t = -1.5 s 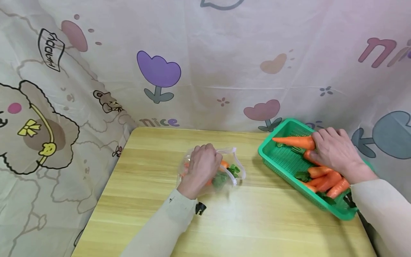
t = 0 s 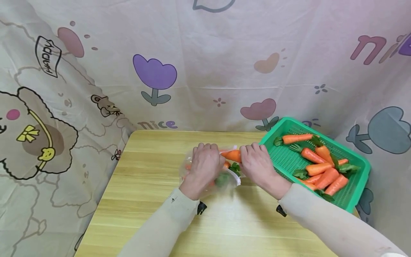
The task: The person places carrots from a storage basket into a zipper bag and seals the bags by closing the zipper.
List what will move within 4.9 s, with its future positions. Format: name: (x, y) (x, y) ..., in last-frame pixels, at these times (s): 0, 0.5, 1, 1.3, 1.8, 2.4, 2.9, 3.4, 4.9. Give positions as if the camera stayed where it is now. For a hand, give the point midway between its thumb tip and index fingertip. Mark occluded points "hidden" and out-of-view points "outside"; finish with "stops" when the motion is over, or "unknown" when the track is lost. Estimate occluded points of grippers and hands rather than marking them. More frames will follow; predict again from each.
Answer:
orange carrot with green top: (231, 155) (219, 157) hidden hidden hidden hidden hidden hidden hidden
right hand: (240, 158) (233, 159) (242, 174) (240, 163) (238, 164) (241, 165) (242, 166) (243, 168) (300, 138)

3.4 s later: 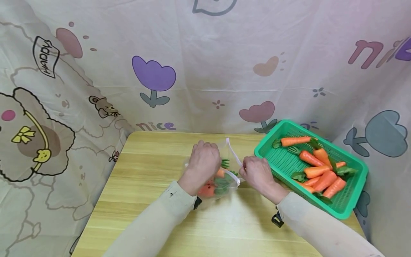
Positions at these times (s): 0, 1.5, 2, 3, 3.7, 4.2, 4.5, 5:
orange carrot with green top: (295, 141) (295, 141) (296, 141) (297, 142) (297, 146) (278, 148) (256, 161) (228, 170)
right hand: (241, 170) (299, 141) (308, 141) (309, 142) (306, 148) (292, 150) (268, 162) (235, 169)

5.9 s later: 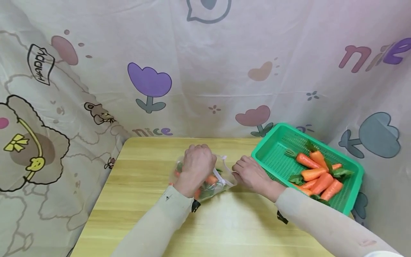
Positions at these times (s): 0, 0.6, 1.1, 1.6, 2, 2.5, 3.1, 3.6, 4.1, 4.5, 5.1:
clear zipper bag: (208, 179) (217, 181) (219, 185) (216, 186) (213, 186) stops
orange carrot with green top: (322, 184) (322, 184) (322, 184) (322, 184) (322, 184) (322, 184) (322, 184) (322, 184) (322, 184) (322, 184) (308, 167)
left hand: (203, 159) (210, 164) (208, 173) (211, 168) (209, 167) (207, 166) (206, 167) stops
right hand: (230, 173) (234, 172) (234, 173) (236, 180) (238, 181) (237, 180) (261, 166) (310, 163) (320, 175) (323, 179) (317, 169)

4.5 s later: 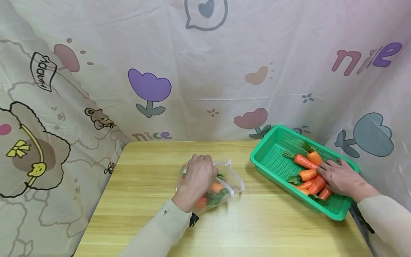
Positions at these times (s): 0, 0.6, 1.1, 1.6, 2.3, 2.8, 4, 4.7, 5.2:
orange carrot with green top: (317, 186) (304, 166) (302, 162) (303, 162) (300, 157) (292, 150) (236, 172) (222, 173) hidden
left hand: (205, 171) (207, 172) (207, 172) (208, 171) (206, 169) (204, 167) (206, 166) (208, 165) (206, 163)
right hand: (320, 179) (315, 169) (310, 164) (312, 165) (310, 161) (302, 157) (244, 172) (220, 176) (212, 178)

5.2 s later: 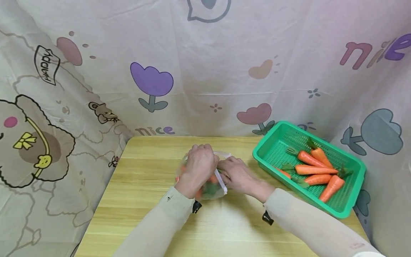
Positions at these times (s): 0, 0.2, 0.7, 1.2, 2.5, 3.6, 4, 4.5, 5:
clear zipper bag: (205, 180) (206, 179) (213, 178) (210, 181) (213, 188) stops
left hand: (207, 158) (203, 159) (204, 160) (196, 164) (203, 163) stops
right hand: (214, 173) (229, 172) (229, 174) (226, 171) (242, 183) (257, 165) (294, 158) (319, 165) (322, 169)

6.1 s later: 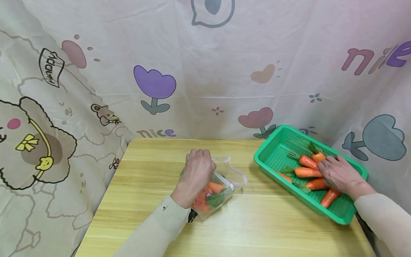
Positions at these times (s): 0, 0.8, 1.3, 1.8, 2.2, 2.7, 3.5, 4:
orange carrot with green top: (312, 173) (306, 158) (267, 160) (231, 173) (216, 179) hidden hidden hidden
right hand: (322, 175) (315, 161) (281, 163) (239, 173) (225, 177) (230, 178) (230, 180) (240, 183)

